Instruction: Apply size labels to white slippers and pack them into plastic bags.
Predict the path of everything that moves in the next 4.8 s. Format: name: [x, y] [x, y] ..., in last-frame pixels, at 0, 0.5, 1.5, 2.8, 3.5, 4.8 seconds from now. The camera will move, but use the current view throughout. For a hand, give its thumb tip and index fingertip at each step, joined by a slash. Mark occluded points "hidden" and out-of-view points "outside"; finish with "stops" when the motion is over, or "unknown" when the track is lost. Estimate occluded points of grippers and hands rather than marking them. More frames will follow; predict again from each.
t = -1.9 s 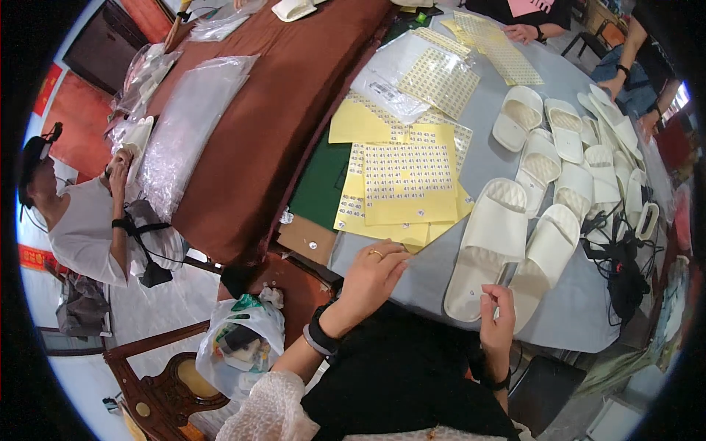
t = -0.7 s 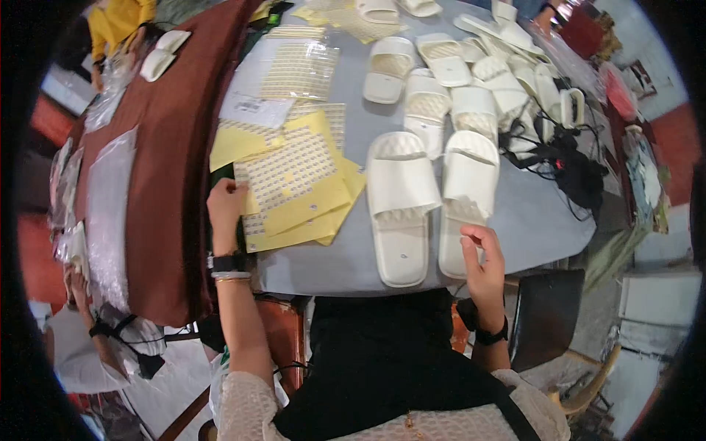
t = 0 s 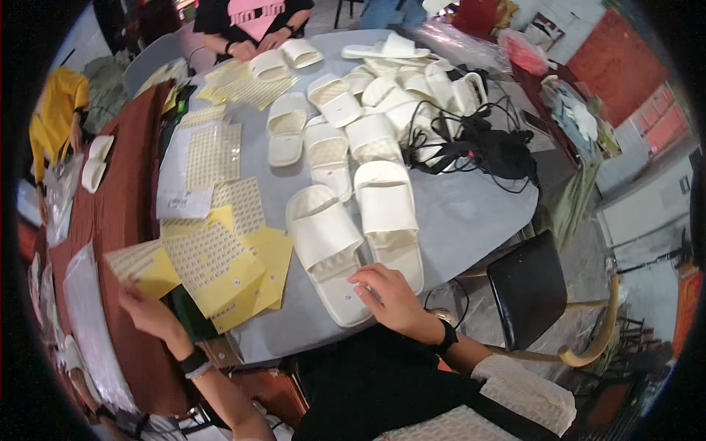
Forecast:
yellow size 43 sticker sheet: [143, 268] [258, 265] [342, 284] [308, 286] [241, 268] [241, 268]
left hand: [130, 285]/[124, 285] [210, 306]/[219, 289] [327, 324]/[328, 318] [273, 327]/[277, 317] [210, 321]/[196, 317] outside
right hand: [359, 291]/[356, 281] [359, 289]/[339, 259] [339, 316]/[335, 308] [353, 323]/[356, 316] [407, 266]/[410, 260] [335, 337]/[336, 331]

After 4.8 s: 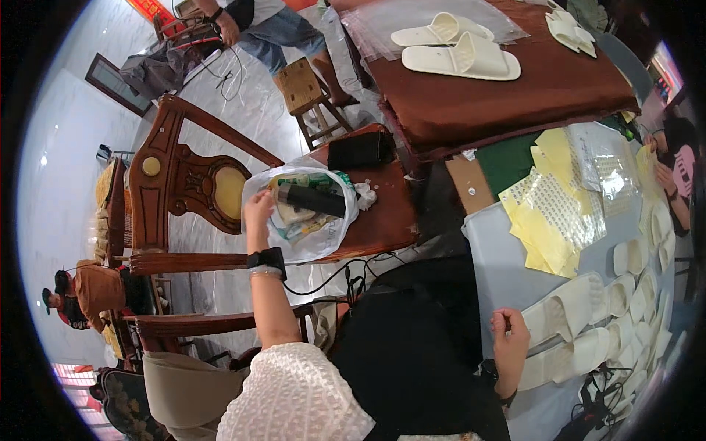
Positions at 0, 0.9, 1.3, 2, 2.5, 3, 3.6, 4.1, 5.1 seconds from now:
white slipper: [563, 311] [563, 311] [563, 311] [563, 311] [563, 311] [563, 311] [563, 311] [563, 311] [640, 351]
white slipper: [568, 358] [568, 358] [568, 358] [568, 358] [568, 358] [568, 358] [568, 358] [578, 355] [636, 388]
white slipper: [461, 60] [461, 60] [461, 60] [461, 60] [461, 60] [461, 60] [461, 60] [461, 60] [473, 71]
white plastic shopping bag: [301, 212] [304, 220] [299, 205] [299, 209] [318, 191] stops
left hand: [269, 192]/[271, 191] [292, 201]/[282, 201] [277, 170]/[261, 169] [295, 214]/[287, 184] [350, 132]/[360, 131] [448, 183]/[452, 159] [511, 240]/[534, 215] [519, 238]/[543, 205] [458, 47]/[452, 46]
right hand: [497, 316]/[498, 315] [469, 303]/[469, 304] [475, 301]/[476, 302] [468, 306]/[472, 303] [476, 306]/[482, 302] [480, 300]/[485, 297] [493, 332]/[496, 332] [541, 341]/[557, 336] [634, 376]/[642, 377]

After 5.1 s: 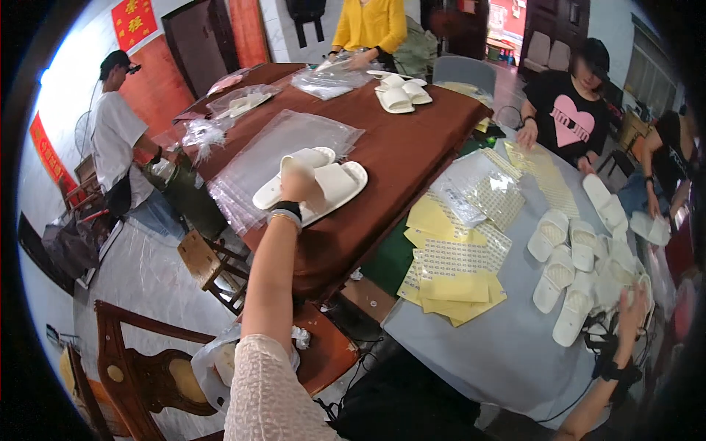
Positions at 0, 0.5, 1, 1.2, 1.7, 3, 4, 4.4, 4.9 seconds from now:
white slipper: hidden hidden hidden hidden hidden hidden [635, 323] [635, 323] [624, 307]
white slipper: [331, 190] [323, 171] [509, 329] [526, 349] stops
white slipper: [289, 176] [295, 138] [491, 283] [492, 333] [494, 322] stops
stack of clear plastic bags: [276, 160] [276, 160] [276, 160] [276, 160] [294, 160] [600, 117] [671, 318] [656, 310] [657, 272]
left hand: [310, 177]/[305, 177] [300, 154]/[300, 147] [487, 321]/[487, 308] [478, 341]/[486, 325] [289, 221]/[275, 187] [580, 253]/[608, 239] [489, 251]/[498, 240] [479, 261]/[488, 251] [480, 265]/[487, 254]
right hand: [625, 292]/[635, 282] [581, 335]/[595, 316] [489, 354]/[525, 338] [523, 355]/[546, 346] [546, 367]/[558, 355] [633, 237]/[638, 225] [655, 354]/[654, 358] [651, 361]/[651, 366] [641, 294]/[646, 291]

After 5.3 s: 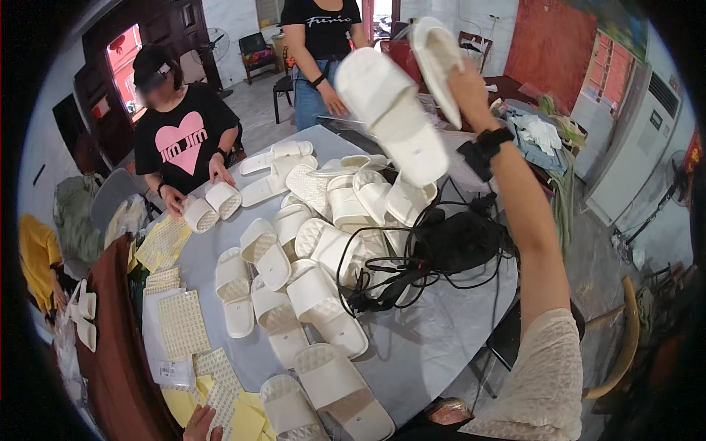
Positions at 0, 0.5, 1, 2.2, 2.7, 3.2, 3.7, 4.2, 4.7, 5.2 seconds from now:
white slipper: [437, 68] [469, 164] stops
white slipper: [390, 112] [416, 193] stops
left hand: [216, 428]/[211, 411] [213, 437]/[202, 421] outside [332, 440]/outside outside outside/[304, 436] outside outside outside outside
right hand: [451, 66]/[458, 63] [478, 123]/[482, 115] [370, 421]/[361, 415] [371, 409]/[372, 405] outside outside [326, 439]/[325, 433] outside/[333, 440] outside [331, 431]/[331, 430]

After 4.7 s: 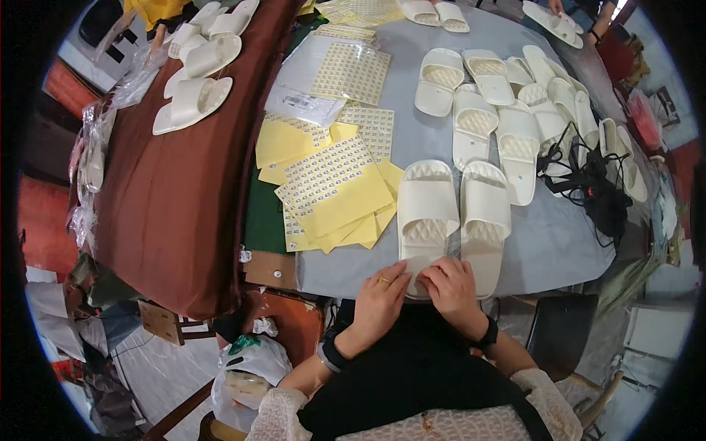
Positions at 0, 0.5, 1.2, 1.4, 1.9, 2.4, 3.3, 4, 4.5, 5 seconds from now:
yellow size 43 sticker sheet: [335, 187] [335, 187] [335, 187] [335, 187] [335, 187] [335, 187] [395, 220] [393, 219] [414, 240] [354, 199]
left hand: [406, 286]/[408, 274] [404, 299]/[419, 275] [338, 223]/[325, 210] [292, 223]/[277, 220] [315, 225]/[292, 222] [300, 224]/[293, 233] [350, 254]/[351, 243] [375, 280]/[379, 273] [375, 276]/[382, 264] [315, 224]/[315, 210]
right hand: [425, 280]/[426, 277] [434, 258]/[436, 255] [436, 265]/[437, 259] [435, 271]/[435, 266] [416, 284]/[416, 277] [415, 284]/[415, 277] [443, 250]/[451, 220] [399, 275]/[407, 266] [407, 284]/[419, 281] [486, 266]/[492, 267]

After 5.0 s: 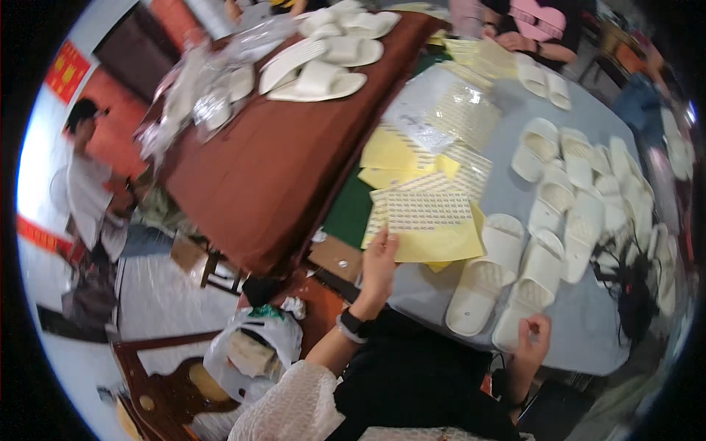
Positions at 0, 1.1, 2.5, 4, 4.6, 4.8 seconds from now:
yellow size 43 sticker sheet: [434, 226] [418, 222] stops
white slipper: [318, 84] [318, 84] [318, 84] [318, 84] [333, 78] [330, 108]
white slipper: [344, 52] [344, 52] [344, 52] [344, 52] [364, 46] [365, 75]
left hand: [396, 234]/[398, 223] [468, 277]/[471, 254] [452, 334]/[470, 302] [369, 105]/[355, 88] [337, 94]/[317, 86] [344, 118]/[327, 114]
right hand: [523, 322]/[527, 325] [524, 315]/[532, 309] [477, 293]/[490, 279] [529, 342]/[523, 322] [512, 313]/[503, 307] [500, 306]/[490, 301]

